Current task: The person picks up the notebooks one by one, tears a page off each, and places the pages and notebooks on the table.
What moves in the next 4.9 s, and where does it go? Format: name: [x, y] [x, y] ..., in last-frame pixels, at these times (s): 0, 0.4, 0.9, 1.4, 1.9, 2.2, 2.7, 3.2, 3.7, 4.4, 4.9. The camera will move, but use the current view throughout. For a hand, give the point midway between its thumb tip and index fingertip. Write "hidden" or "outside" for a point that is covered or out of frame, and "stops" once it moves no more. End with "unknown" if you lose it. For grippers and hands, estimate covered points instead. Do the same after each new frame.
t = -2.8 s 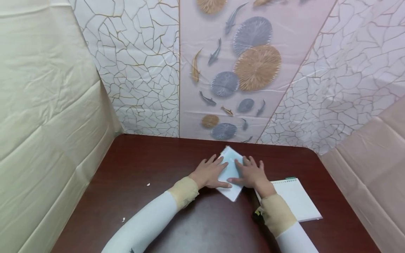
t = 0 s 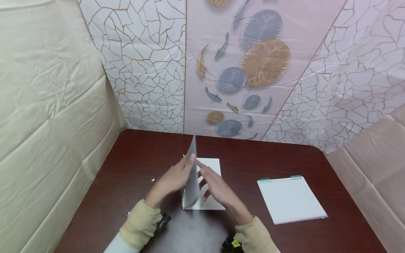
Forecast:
light blue spiral notebook: [197, 181] [187, 178] [182, 181] [184, 176] [185, 171] [183, 167] [183, 166] stops
white punched notebook page: hidden hidden [202, 183] [202, 183] [203, 172] [202, 167] [200, 165] stops
left hand: [197, 155] [171, 163] [152, 175] unknown
right hand: [201, 164] [182, 179] [215, 165] unknown

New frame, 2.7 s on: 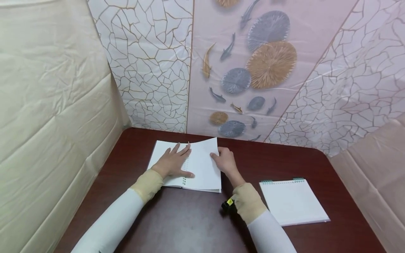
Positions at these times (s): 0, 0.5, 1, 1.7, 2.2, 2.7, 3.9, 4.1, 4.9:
white punched notebook page: [203, 165] [203, 165] [203, 166] [202, 166] [202, 165] [204, 165] [207, 170] [212, 171] [223, 156]
right hand: [215, 151] [215, 153] [214, 157] [216, 160] [215, 155] [215, 164] [220, 173] [225, 174] [235, 157]

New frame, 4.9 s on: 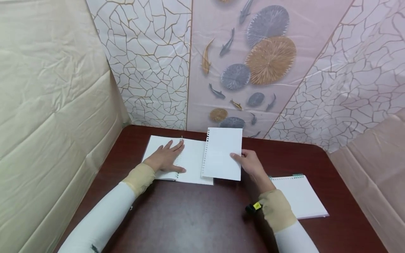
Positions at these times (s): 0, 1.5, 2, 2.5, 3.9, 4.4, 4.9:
white punched notebook page: [223, 153] [231, 163] stops
right hand: [235, 154] [246, 154] [206, 154] [197, 167] stops

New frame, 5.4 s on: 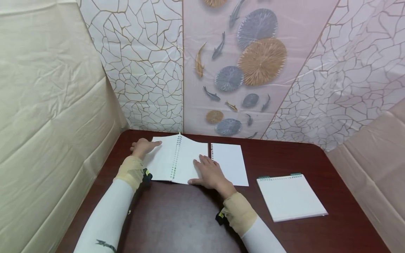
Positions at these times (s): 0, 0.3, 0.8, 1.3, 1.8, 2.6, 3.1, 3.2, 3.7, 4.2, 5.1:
light blue spiral notebook: [176, 159] [177, 159] [176, 160] [175, 162] [174, 162] [185, 162] [191, 160] [190, 160] [185, 163] [180, 159] [179, 159]
left hand: [158, 142] [158, 142] [164, 139] [166, 140] [162, 138] [182, 127] [202, 133] [202, 138] [203, 164] [196, 164] [226, 177]

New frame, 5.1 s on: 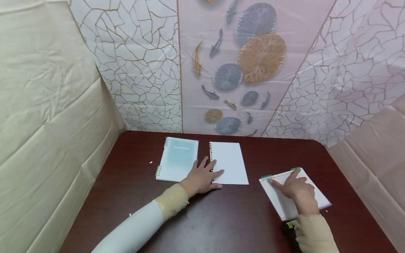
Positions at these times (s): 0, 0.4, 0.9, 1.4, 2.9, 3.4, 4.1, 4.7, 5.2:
white spiral notebook with clear cover: [294, 193] [288, 182] [272, 175] [273, 174] [254, 173] stops
left hand: [226, 177] [222, 179] [259, 178] [262, 179] [233, 163] [244, 173] [261, 172] unknown
right hand: [287, 174] [278, 172] [265, 170] [290, 171] [251, 168] [255, 170] [271, 159] [271, 160] [278, 147]

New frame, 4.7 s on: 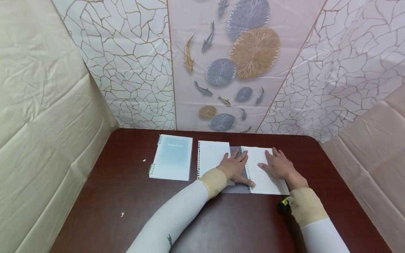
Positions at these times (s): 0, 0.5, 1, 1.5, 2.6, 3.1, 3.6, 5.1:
white punched notebook page: [265, 170] [265, 166] [265, 167] [265, 169] [263, 170] [267, 170] [268, 168] [277, 175]
right hand: [265, 157] [272, 144] [278, 156] [279, 162] [279, 165] [280, 162] [285, 175] [290, 187]

